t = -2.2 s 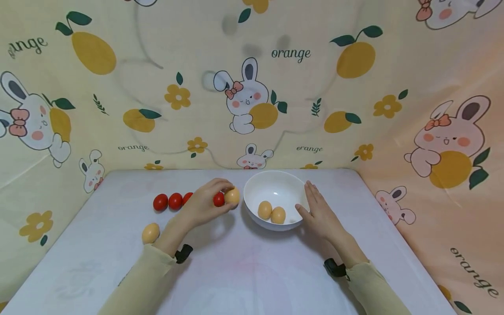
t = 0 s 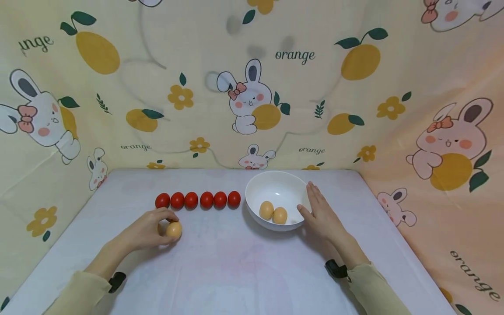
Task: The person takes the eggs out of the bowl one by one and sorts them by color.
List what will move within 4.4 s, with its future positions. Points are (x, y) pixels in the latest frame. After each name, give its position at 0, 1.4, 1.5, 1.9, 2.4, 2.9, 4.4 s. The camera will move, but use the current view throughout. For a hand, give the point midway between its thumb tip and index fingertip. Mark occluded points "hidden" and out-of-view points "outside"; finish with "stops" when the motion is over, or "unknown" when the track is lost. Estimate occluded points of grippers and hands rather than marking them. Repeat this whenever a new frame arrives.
left hand: (183, 231) (180, 231) (181, 229) (193, 216) (222, 203) (250, 196) (276, 210)

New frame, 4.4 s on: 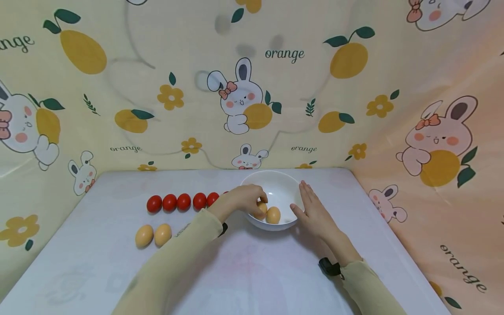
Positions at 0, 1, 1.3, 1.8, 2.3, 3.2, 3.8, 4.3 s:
tan egg: (261, 210) (263, 205) (264, 203) (263, 198) (249, 201) (202, 217) (185, 229) (182, 233)
left hand: (270, 210) (271, 205) (272, 202) (270, 199) (256, 202) (211, 219) (194, 229) (190, 233)

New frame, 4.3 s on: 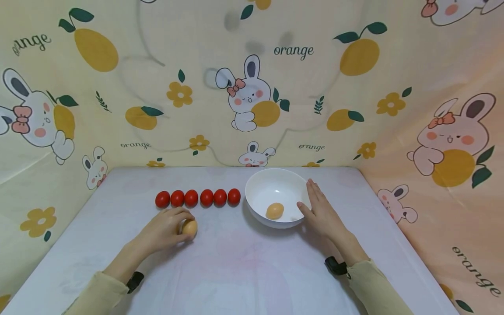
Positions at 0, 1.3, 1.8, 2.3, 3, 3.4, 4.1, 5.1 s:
left hand: (197, 229) (201, 225) (225, 214) (251, 206) (279, 203) (284, 208) (284, 210) (285, 204)

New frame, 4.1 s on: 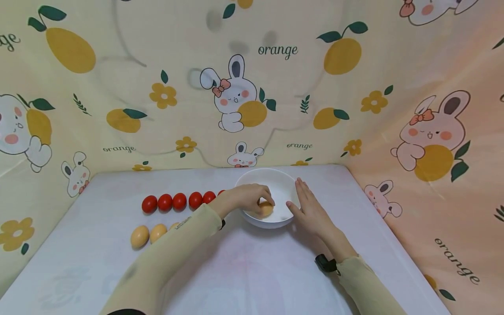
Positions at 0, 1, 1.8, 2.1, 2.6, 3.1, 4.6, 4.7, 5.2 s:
tan egg: (265, 210) (267, 204) (264, 201) (254, 202) (236, 206) (216, 214) (194, 230) stops
left hand: (273, 210) (274, 204) (271, 202) (262, 204) (244, 207) (223, 214) (202, 229) stops

